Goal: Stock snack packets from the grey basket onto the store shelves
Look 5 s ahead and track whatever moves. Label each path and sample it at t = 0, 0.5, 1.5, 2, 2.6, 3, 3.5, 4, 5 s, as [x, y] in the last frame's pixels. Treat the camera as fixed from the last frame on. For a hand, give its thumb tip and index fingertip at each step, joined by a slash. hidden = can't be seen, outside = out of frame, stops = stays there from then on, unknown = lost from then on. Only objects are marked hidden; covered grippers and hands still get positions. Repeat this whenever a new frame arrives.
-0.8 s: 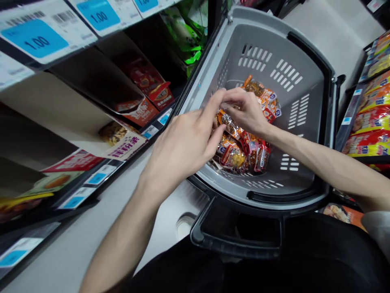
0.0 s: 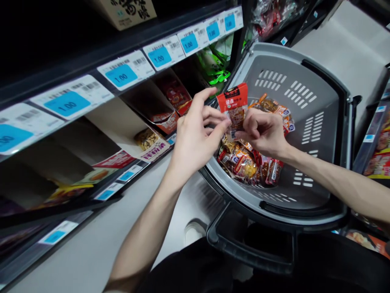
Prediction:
red-topped clear snack packet: [234, 108] [228, 116] [236, 119] [236, 119] [237, 119] [237, 119] [238, 118] [235, 115] [226, 121]
left hand: [226, 121]/[220, 90] [222, 124]/[220, 93] [224, 137]/[236, 106] [226, 135]/[232, 89] [229, 133]/[232, 89] [229, 135]/[232, 91] [226, 135]/[232, 104] [249, 141]/[232, 129] [219, 122]/[223, 108]
right hand: [231, 136]/[260, 138] [233, 127]/[248, 119] [238, 120]/[231, 106] [239, 118]/[231, 106] [239, 119]/[230, 103] [239, 119]/[230, 104] [239, 119]/[233, 107] [251, 111]/[238, 128] [233, 127]/[236, 126]

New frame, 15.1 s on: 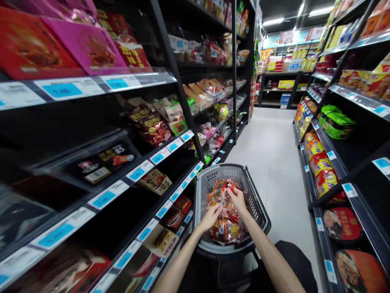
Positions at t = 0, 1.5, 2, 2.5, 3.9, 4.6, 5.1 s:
red-topped clear snack packet: [227, 196] [217, 209] [216, 210] [215, 209] stops
left hand: [225, 204]/[227, 211] [213, 218]/[213, 219] [210, 214]/[212, 218] [211, 216]/[211, 220] [212, 216]/[211, 217] [210, 214]/[210, 210] [209, 213]/[210, 207]
right hand: [227, 187]/[227, 193] [215, 198]/[218, 204] [215, 199]/[218, 203] [214, 198]/[219, 204] [214, 198]/[216, 203] [211, 206]/[213, 205] [214, 203]/[216, 205]

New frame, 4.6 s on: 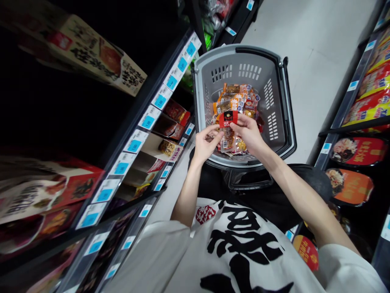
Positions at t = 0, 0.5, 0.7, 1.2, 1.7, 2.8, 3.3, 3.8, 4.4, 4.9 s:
left hand: [224, 133]/[221, 127] [223, 132]/[222, 123] [223, 132]/[221, 123] [223, 132]/[222, 123] [223, 132]/[221, 123] [223, 133]/[222, 124] [223, 133]/[221, 123] [224, 134]/[221, 124] [231, 142]/[224, 126] [223, 132]/[222, 127]

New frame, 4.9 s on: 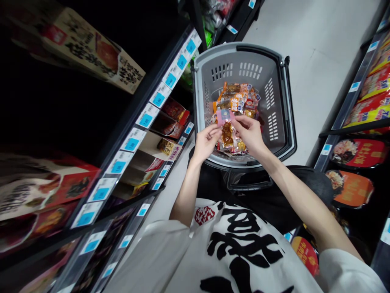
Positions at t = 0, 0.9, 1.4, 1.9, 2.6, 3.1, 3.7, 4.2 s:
red-topped clear snack packet: [226, 129] [225, 130] [238, 132] [223, 132] outside hidden hidden hidden
left hand: [222, 132]/[222, 127] [221, 130]/[222, 128] [232, 142]/[233, 124] [225, 140]/[223, 130] outside outside outside [186, 143]/[197, 141]
right hand: [230, 118]/[231, 120] [229, 122]/[230, 123] [233, 123]/[234, 122] [227, 128]/[225, 128] [215, 162]/[208, 147] [217, 162]/[208, 147] [217, 165]/[207, 149] [213, 170]/[206, 150]

